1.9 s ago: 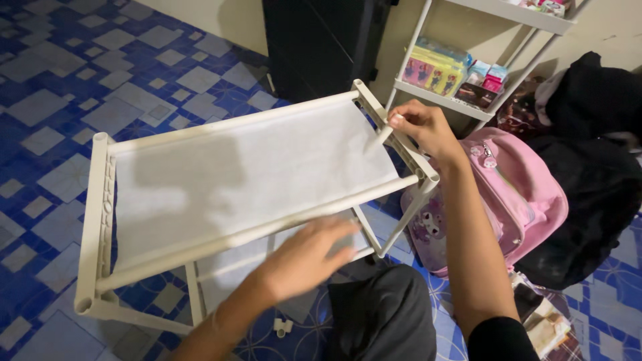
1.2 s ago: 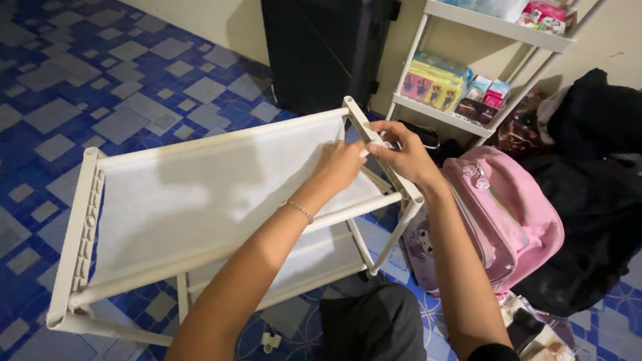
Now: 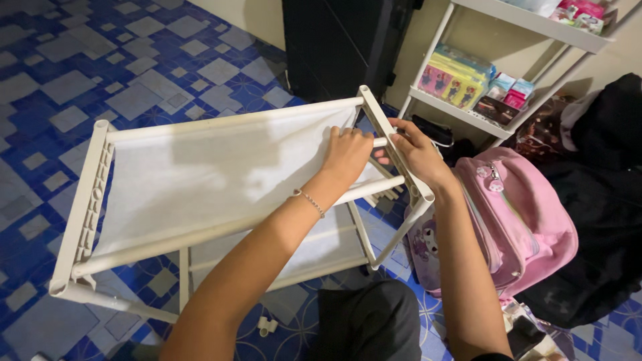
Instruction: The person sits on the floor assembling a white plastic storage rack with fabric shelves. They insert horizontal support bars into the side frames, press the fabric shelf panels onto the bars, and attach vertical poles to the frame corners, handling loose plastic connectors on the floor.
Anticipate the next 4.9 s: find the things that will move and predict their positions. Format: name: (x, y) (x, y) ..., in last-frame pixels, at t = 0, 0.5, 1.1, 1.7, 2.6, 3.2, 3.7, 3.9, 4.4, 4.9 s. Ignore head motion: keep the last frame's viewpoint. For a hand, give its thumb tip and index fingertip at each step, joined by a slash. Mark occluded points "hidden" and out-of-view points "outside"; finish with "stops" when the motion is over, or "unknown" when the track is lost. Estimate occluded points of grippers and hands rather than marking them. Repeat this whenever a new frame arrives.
white plastic support rod: (266, 175) (265, 174) (259, 178) (245, 176) (252, 170) (258, 169) (258, 169) (258, 169) (271, 170) (272, 165)
white rod in fabric shelf sleeve: (241, 226) (241, 226) (241, 226) (241, 226) (241, 226) (241, 226) (234, 222) (233, 229) (224, 249) (235, 224)
left hand: (362, 146)/(365, 145) (368, 149)/(366, 150) (372, 149)/(369, 146) (369, 151)/(362, 149) (358, 154)/(368, 138) (199, 250)/(192, 238) (154, 230)/(161, 223) (160, 239)/(170, 230) (156, 257)/(168, 242) (164, 260)/(175, 249)
right hand: (394, 135)/(384, 123) (394, 136)/(386, 126) (393, 137)/(386, 125) (389, 137)/(377, 125) (390, 140)/(390, 127) (307, 236)/(303, 225) (235, 247)/(232, 233) (164, 243)/(154, 230) (96, 232)/(80, 219) (105, 209)/(111, 199)

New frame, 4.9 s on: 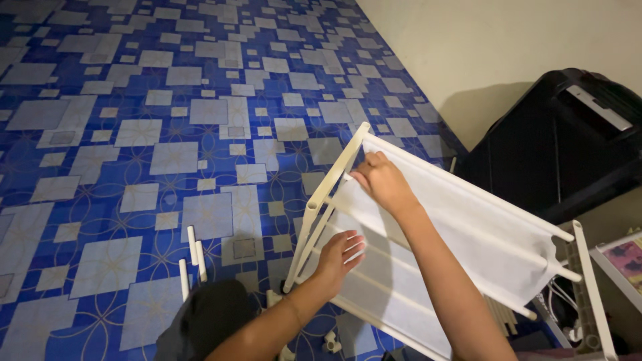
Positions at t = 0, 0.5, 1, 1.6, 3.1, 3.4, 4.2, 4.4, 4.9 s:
white plastic rack with fabric shelves: (436, 251) (436, 251) (442, 250) (442, 253) (425, 250) (418, 245) (397, 239) stops
left hand: (345, 236)/(353, 234) (335, 187)/(337, 172) (341, 175)/(341, 163) (345, 181)/(348, 170) (346, 177)/(331, 157) (386, 183)/(383, 153) (554, 223)/(558, 218) (557, 218)/(562, 211) (559, 224)/(562, 212)
right hand: (353, 179)/(359, 175) (353, 185)/(358, 175) (356, 179)/(362, 171) (358, 181)/(361, 175) (557, 215)/(583, 200) (591, 243)/(602, 239) (582, 234)/(588, 216) (581, 232)/(586, 217) (576, 231)/(581, 215)

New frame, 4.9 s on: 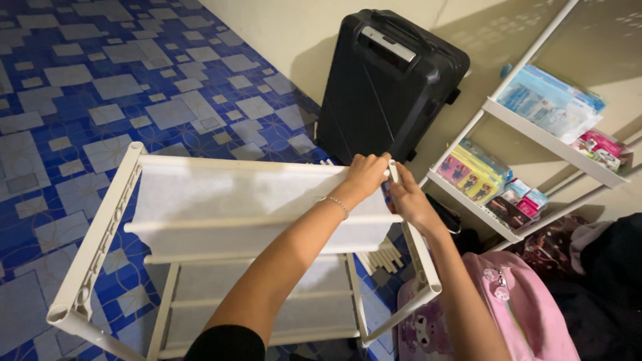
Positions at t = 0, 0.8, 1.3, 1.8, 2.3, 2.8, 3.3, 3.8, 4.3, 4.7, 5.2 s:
white plastic rack with fabric shelves: (261, 241) (266, 257) (270, 255) (259, 257) (264, 255) (261, 259) (261, 259) (258, 258) (267, 256) (265, 249) (260, 270)
white plastic support rod: (263, 224) (263, 224) (285, 224) (288, 222) (290, 220) (292, 219) (290, 217) (277, 218) stops
left hand: (388, 176)/(387, 164) (164, 181)/(146, 147) (130, 223)/(132, 214) (124, 224)/(140, 227) (124, 224)/(139, 227) (120, 227)/(137, 221) (126, 226)/(142, 221) (120, 226)/(138, 217) (123, 202)/(149, 207) (124, 201)/(146, 202) (129, 222)/(112, 201)
right hand: (394, 183)/(397, 164) (296, 232)/(291, 214) (129, 254)/(118, 239) (143, 243)/(138, 228) (147, 236)/(140, 230) (144, 231)/(138, 223) (137, 232)/(129, 223) (341, 204)/(346, 179) (407, 193)/(387, 198) (402, 188)/(383, 194) (400, 230)/(410, 210)

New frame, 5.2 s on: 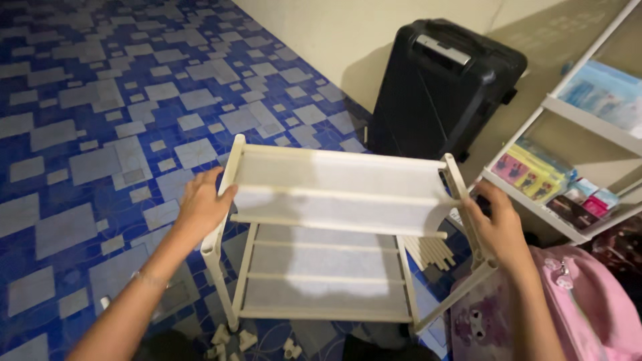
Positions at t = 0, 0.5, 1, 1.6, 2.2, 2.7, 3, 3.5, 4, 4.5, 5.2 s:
white rod in fabric shelf sleeve: (338, 227) (338, 227) (345, 231) (353, 237) (354, 244) (350, 241) (346, 242) (346, 240) (354, 249) (351, 247) (349, 244)
left hand: (235, 184)/(221, 169) (297, 241)/(278, 223) (261, 218)/(262, 214) (260, 221)/(263, 221) (260, 231)/(266, 229) (254, 221)/(270, 207) (256, 221)/(267, 205) (254, 218)/(266, 200) (310, 266)/(312, 255) (417, 252)/(422, 245) (430, 254)/(422, 247)
right hand: (464, 201)/(474, 185) (424, 228)/(417, 230) (430, 230)/(422, 230) (441, 239)/(437, 237) (454, 269)/(445, 271) (523, 203)/(494, 196) (505, 205)/(483, 198) (503, 202)/(487, 192) (510, 207)/(497, 198) (501, 208)/(477, 206) (498, 208)/(475, 205)

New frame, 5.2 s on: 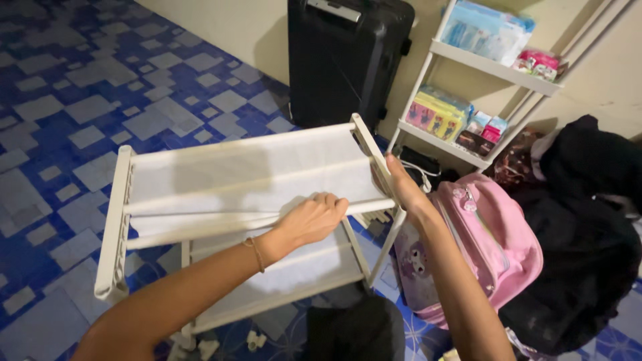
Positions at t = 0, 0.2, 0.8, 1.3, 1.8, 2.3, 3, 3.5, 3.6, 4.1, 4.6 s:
white plastic rack with fabric shelves: (256, 216) (256, 215) (226, 238) (237, 226) (229, 227) (237, 224) (249, 218) (253, 217) (254, 217) (263, 219) (260, 215)
white rod in fabric shelf sleeve: (261, 224) (261, 229) (258, 237) (265, 227) (265, 228) (267, 227) (277, 227) stops
left hand: (339, 211)/(329, 208) (340, 217)/(333, 207) (104, 264)/(69, 248) (96, 264)/(94, 248) (69, 271)/(80, 266) (69, 272)/(80, 270) (83, 269)/(88, 267) (86, 268)/(92, 269) (86, 268)/(92, 269) (92, 270)/(99, 269) (89, 268)/(102, 260)
right hand: (390, 154)/(375, 156) (395, 155)/(391, 151) (179, 261)/(161, 248) (107, 269)/(94, 257) (110, 274)/(86, 261) (109, 277)/(85, 263) (112, 280)/(92, 268) (114, 282)/(91, 273) (115, 281)/(93, 273) (110, 284)/(92, 276) (101, 284)/(91, 272)

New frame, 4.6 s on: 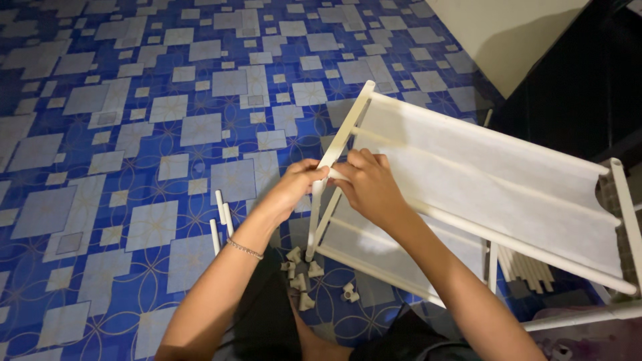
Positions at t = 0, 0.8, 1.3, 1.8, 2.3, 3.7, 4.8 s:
white plastic rack with fabric shelves: (461, 209) (458, 207) (458, 207) (447, 203) (444, 200) (443, 198) (436, 201)
white rod in fabric shelf sleeve: (480, 231) (477, 231) (474, 228) (453, 221) stops
left hand: (326, 168)/(329, 168) (329, 169)/(332, 169) (331, 167)/(333, 166) (288, 96)/(304, 104) (324, 113)/(346, 119) (345, 84)/(351, 97) (363, 68)/(373, 91)
right hand: (334, 184)/(334, 172) (332, 185)/(335, 173) (332, 183)/(338, 166) outside outside outside outside/(620, 157)

